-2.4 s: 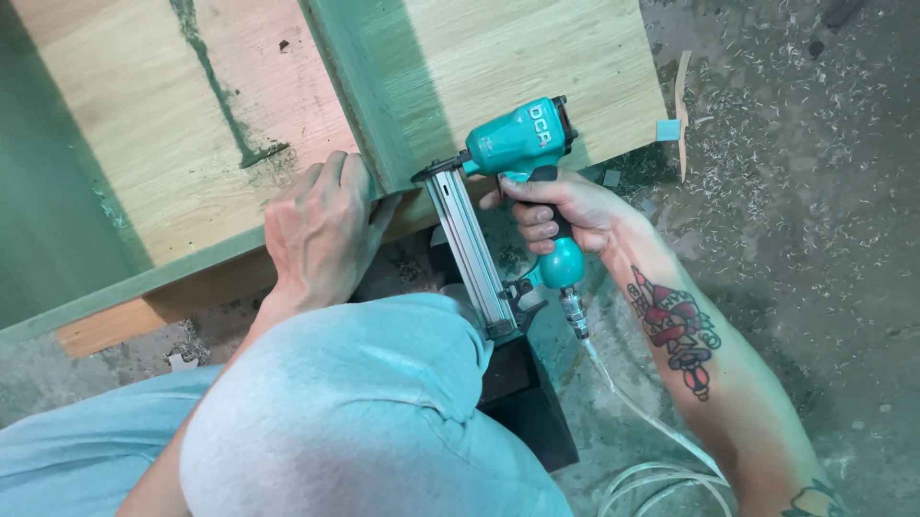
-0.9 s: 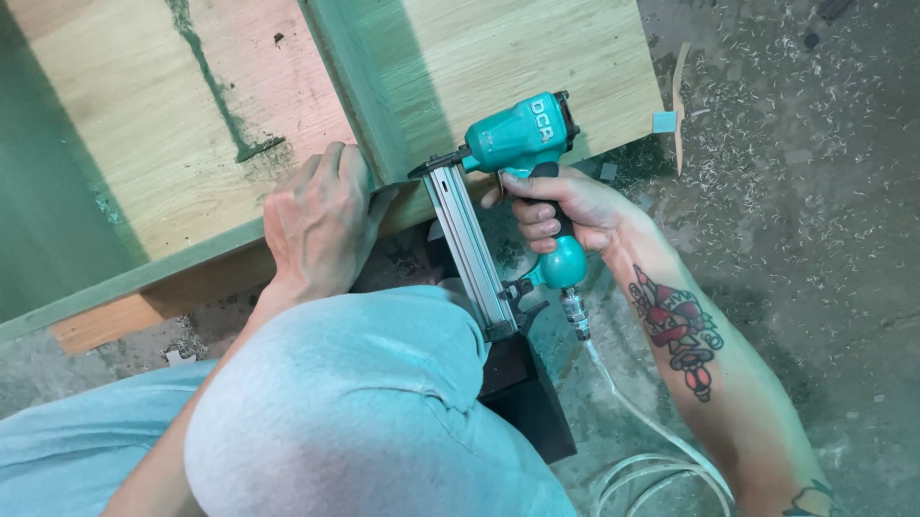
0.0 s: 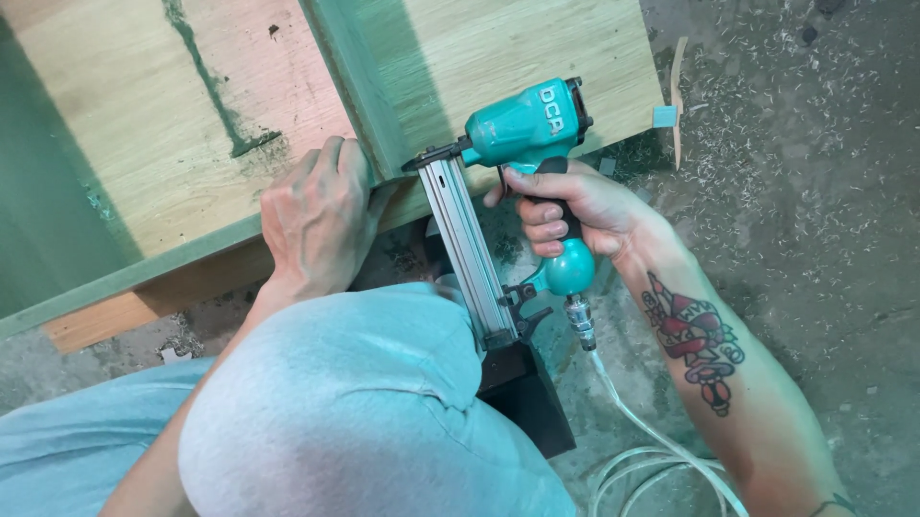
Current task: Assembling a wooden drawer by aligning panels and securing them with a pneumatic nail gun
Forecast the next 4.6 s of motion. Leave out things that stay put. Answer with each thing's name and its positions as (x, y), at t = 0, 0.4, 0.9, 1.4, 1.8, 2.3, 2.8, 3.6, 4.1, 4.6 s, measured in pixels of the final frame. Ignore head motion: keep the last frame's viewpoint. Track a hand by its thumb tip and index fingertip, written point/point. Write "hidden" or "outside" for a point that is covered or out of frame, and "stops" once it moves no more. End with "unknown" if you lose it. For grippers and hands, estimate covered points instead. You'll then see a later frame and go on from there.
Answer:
teal pneumatic nail gun: (523, 178) (525, 174) (528, 168) (562, 54) (559, 18) (517, 129) stops
wooden drawer frame: (180, 115) (180, 115) (184, 113) (122, 143) (96, 134) (132, 64) (103, 31) (122, 50) (25, 120) outside
left hand: (374, 188)/(350, 165) (376, 189)/(355, 165) (373, 186)/(356, 162) (245, 285)/(215, 217) (92, 309)/(65, 302) (49, 316)/outside outside (132, 295)/(158, 288) (240, 370)/(243, 344) (291, 217)/(278, 187)
right hand: (510, 172)/(495, 196) (510, 168)/(502, 191) (517, 155)/(524, 180) (556, 28)/(541, 60) outside (442, 89)/outside outside outside outside unknown

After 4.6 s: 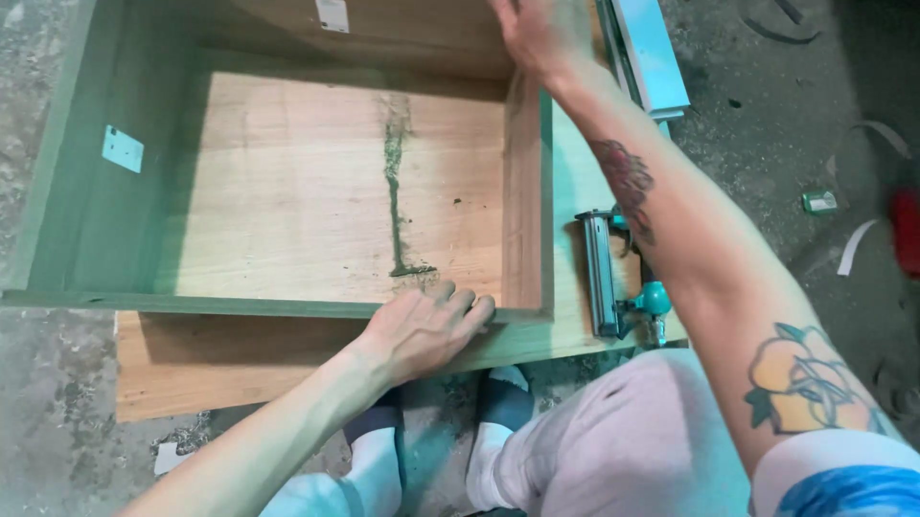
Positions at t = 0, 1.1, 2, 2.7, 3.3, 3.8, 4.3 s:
teal pneumatic nail gun: (622, 270) (634, 320) (606, 304) stops
wooden drawer frame: (295, 151) (353, 161) (388, 166) (395, 179) (389, 177) stops
left hand: (477, 321)/(474, 299) (532, 287)/(564, 232) (532, 284)/(558, 236) (538, 286)/(558, 247) (549, 289)/(565, 222) (544, 292)/(564, 233) (546, 284)/(566, 243)

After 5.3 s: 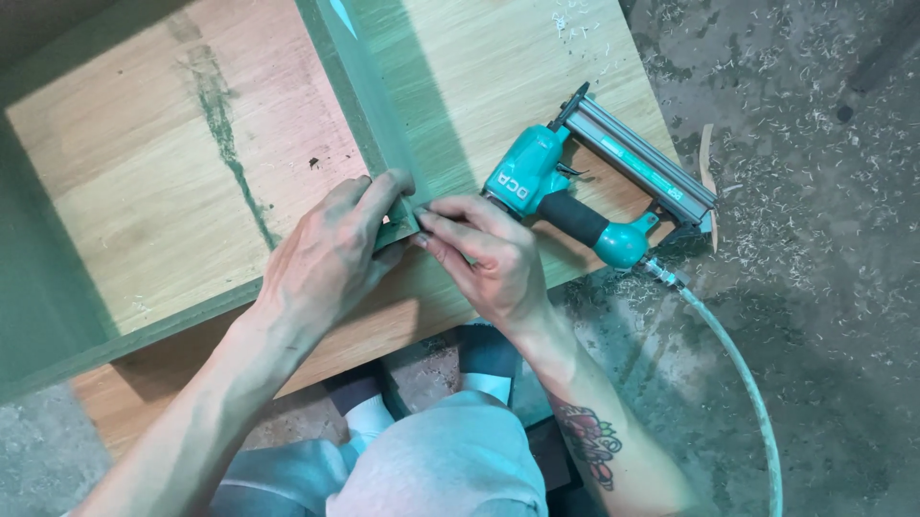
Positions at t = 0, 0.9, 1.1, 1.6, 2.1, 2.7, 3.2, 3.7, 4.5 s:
teal pneumatic nail gun: (582, 187) (582, 187) (582, 187) (582, 187) (582, 187) (582, 187) (582, 187) (582, 187) (532, 301)
wooden drawer frame: (180, 165) (162, 145) (170, 150) (171, 154) (177, 152) (185, 149) (188, 148) (172, 154) (183, 159)
left hand: (399, 246)/(404, 185) (387, 256)/(401, 200) (380, 260)/(403, 197) (386, 251)/(405, 195) (391, 245)/(403, 194) (393, 244)/(400, 194) (391, 244)/(398, 194) (381, 253)/(399, 192) (396, 247)/(403, 196)
right hand: (424, 242)/(418, 214) (416, 223)/(418, 211) (413, 221)/(415, 210) (413, 219)/(415, 206) (415, 219)/(421, 210) (417, 217)/(422, 211) (416, 217)/(418, 203) (495, 217)/(527, 170) (545, 319)/(503, 279)

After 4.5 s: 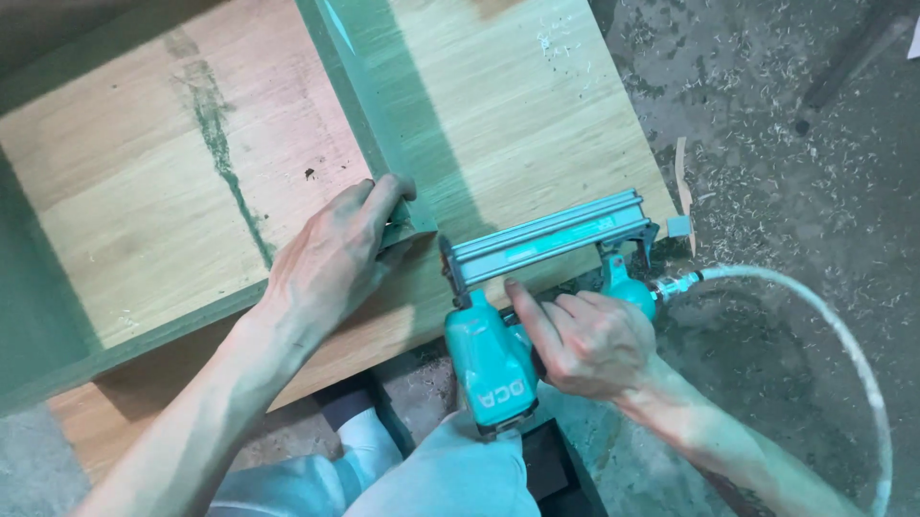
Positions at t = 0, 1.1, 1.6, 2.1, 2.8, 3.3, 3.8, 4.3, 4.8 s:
teal pneumatic nail gun: (535, 302) (517, 294) (613, 186) (601, 184) stops
wooden drawer frame: (180, 169) (205, 172) (164, 174) (178, 142) (124, 167) (51, 182) (135, 174) (173, 174) (183, 173)
left hand: (399, 252)/(405, 200) (401, 249)/(405, 203) (403, 243)/(397, 144) (385, 228)/(381, 177) (383, 224)/(412, 213) (431, 279)/(447, 262) (424, 296)/(317, 177) (408, 229)/(391, 245) (404, 224)/(388, 254)
right hand: (553, 320)/(509, 281) (527, 305)/(499, 277) (572, 245)/(606, 166) (413, 230)/(413, 190) (422, 234)/(434, 220) (434, 261)/(439, 247) (427, 272)/(430, 251) (423, 267)/(427, 254) (426, 268)/(429, 264)

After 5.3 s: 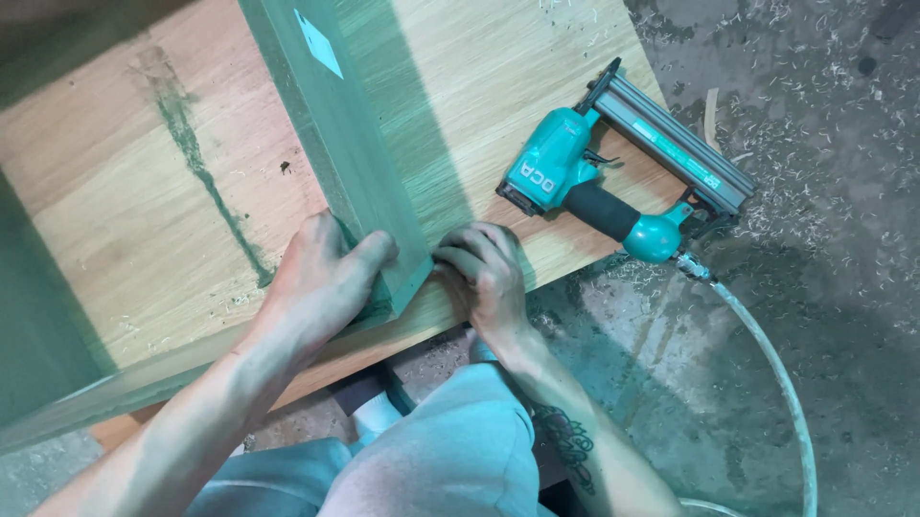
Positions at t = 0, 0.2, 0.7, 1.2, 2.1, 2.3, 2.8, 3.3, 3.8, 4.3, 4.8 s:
teal pneumatic nail gun: (609, 174) (609, 174) (609, 174) (609, 174) (520, 312) (514, 311) (496, 310) (500, 312) (498, 310) (500, 304) (579, 121)
wooden drawer frame: (175, 190) (164, 193) (161, 195) (169, 188) (177, 190) (178, 194) (184, 193) (193, 191) (194, 189) (187, 186) (185, 188)
right hand: (430, 263)/(435, 256) (430, 261)/(446, 245) (429, 263)/(443, 243) (483, 261)/(501, 241) (535, 334)/(498, 297) (527, 333)/(490, 298) (514, 335)/(480, 299) (512, 335)/(481, 299) (512, 332)/(489, 303) (518, 329)/(501, 312) (537, 189)/(555, 110)

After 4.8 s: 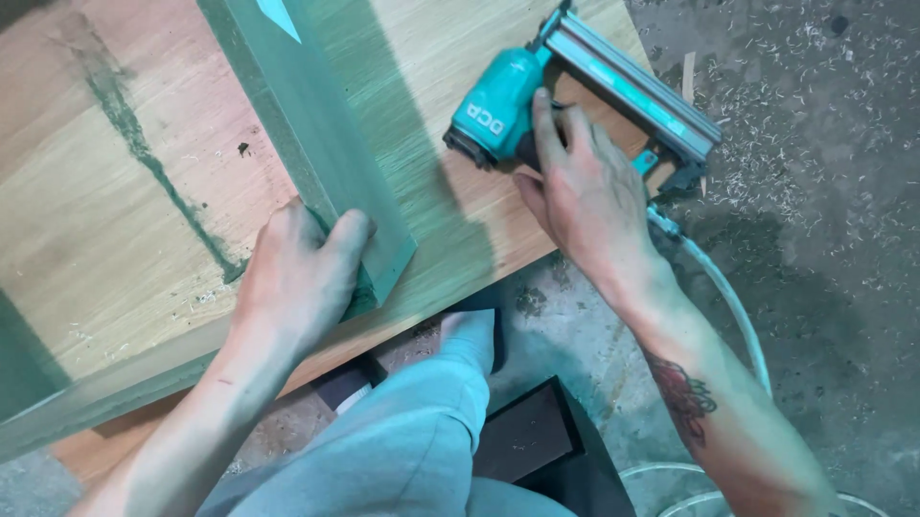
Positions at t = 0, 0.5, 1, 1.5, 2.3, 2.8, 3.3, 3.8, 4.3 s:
teal pneumatic nail gun: (568, 115) (568, 103) (568, 103) (558, 94) (528, 285) (508, 304) (509, 301) (508, 301) (510, 309)
wooden drawer frame: (158, 187) (158, 185) (162, 193) (141, 193) (121, 226) (135, 244) (140, 252) (142, 249) (146, 246)
left hand: (372, 228)/(358, 252) (369, 230)/(357, 255) (378, 232)/(363, 256) (408, 285)/(288, 148) (347, 213)/(374, 143) (357, 211)/(379, 138) (365, 217)/(382, 140) stops
right hand: (524, 184)/(542, 104) (411, 279)/(413, 245) (414, 279)/(418, 244) (529, 162)/(573, 65) (539, 273)/(515, 245) (525, 287)/(501, 257) (524, 284)/(502, 256) (525, 281)/(508, 261) (528, 284)/(500, 256)

